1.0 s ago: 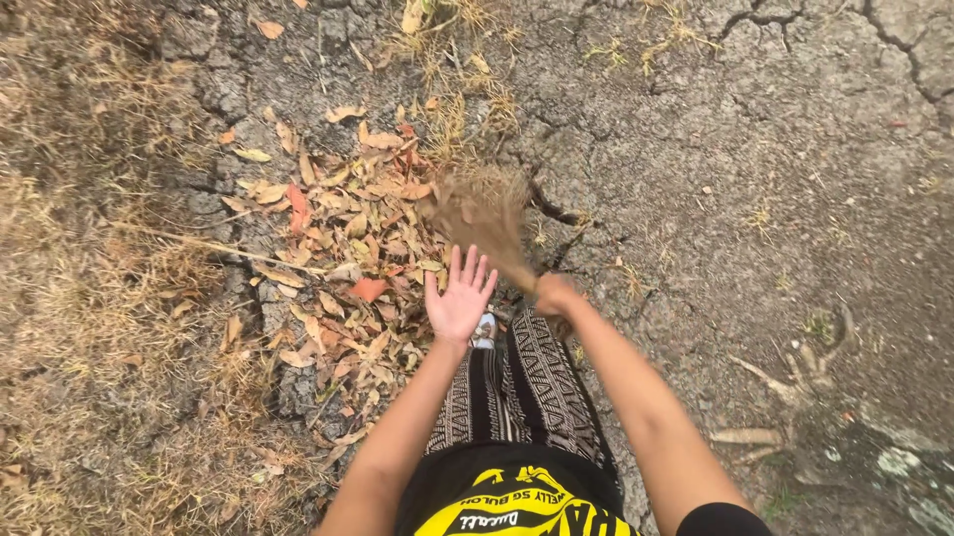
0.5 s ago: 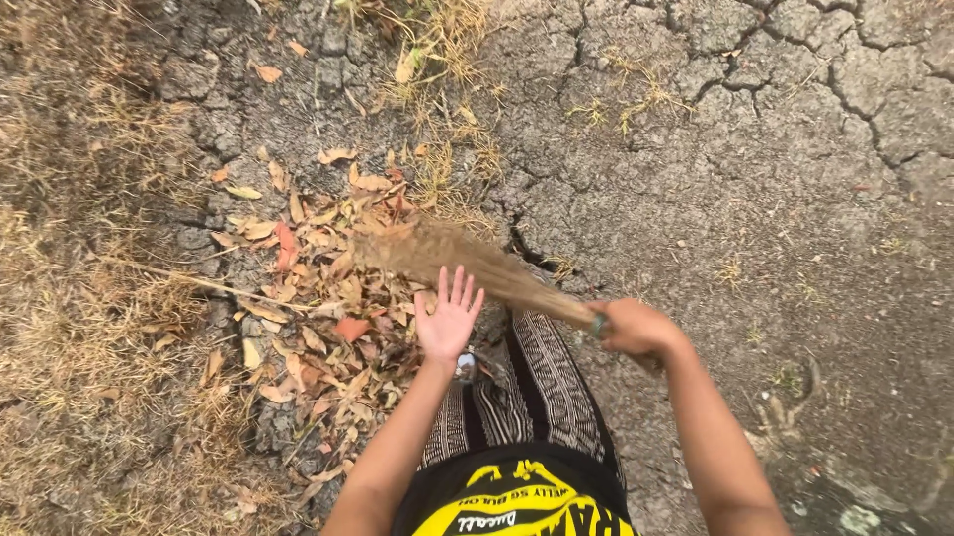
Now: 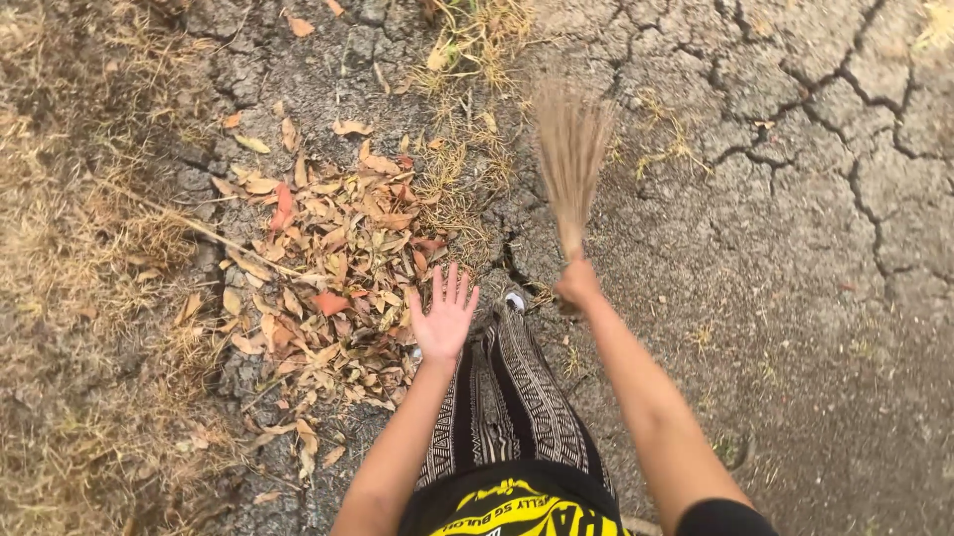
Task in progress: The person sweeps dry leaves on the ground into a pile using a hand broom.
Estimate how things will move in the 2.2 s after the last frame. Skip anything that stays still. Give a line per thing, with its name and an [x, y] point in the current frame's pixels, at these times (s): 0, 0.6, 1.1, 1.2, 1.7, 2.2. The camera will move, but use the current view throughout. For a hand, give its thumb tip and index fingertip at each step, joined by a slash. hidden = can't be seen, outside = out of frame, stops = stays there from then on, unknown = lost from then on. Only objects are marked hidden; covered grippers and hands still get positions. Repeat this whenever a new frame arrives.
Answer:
straw hand broom: [571, 186] [486, 244] [566, 160] [534, 176] [548, 119] [459, 167]
orange-brown dry leaf: hidden hidden [465, 102] [465, 102] [421, 71] hidden
left hand: [408, 292]/[437, 265] [439, 269]/[472, 243] [456, 220]/[485, 197] [452, 210]/[481, 188] [428, 160]/[459, 138] [434, 136]/[467, 119]
right hand: [560, 284]/[579, 250] [612, 297]/[577, 263] [600, 232]/[608, 217] [584, 242]/[585, 222] [638, 201]/[630, 169] [580, 181]/[560, 173]

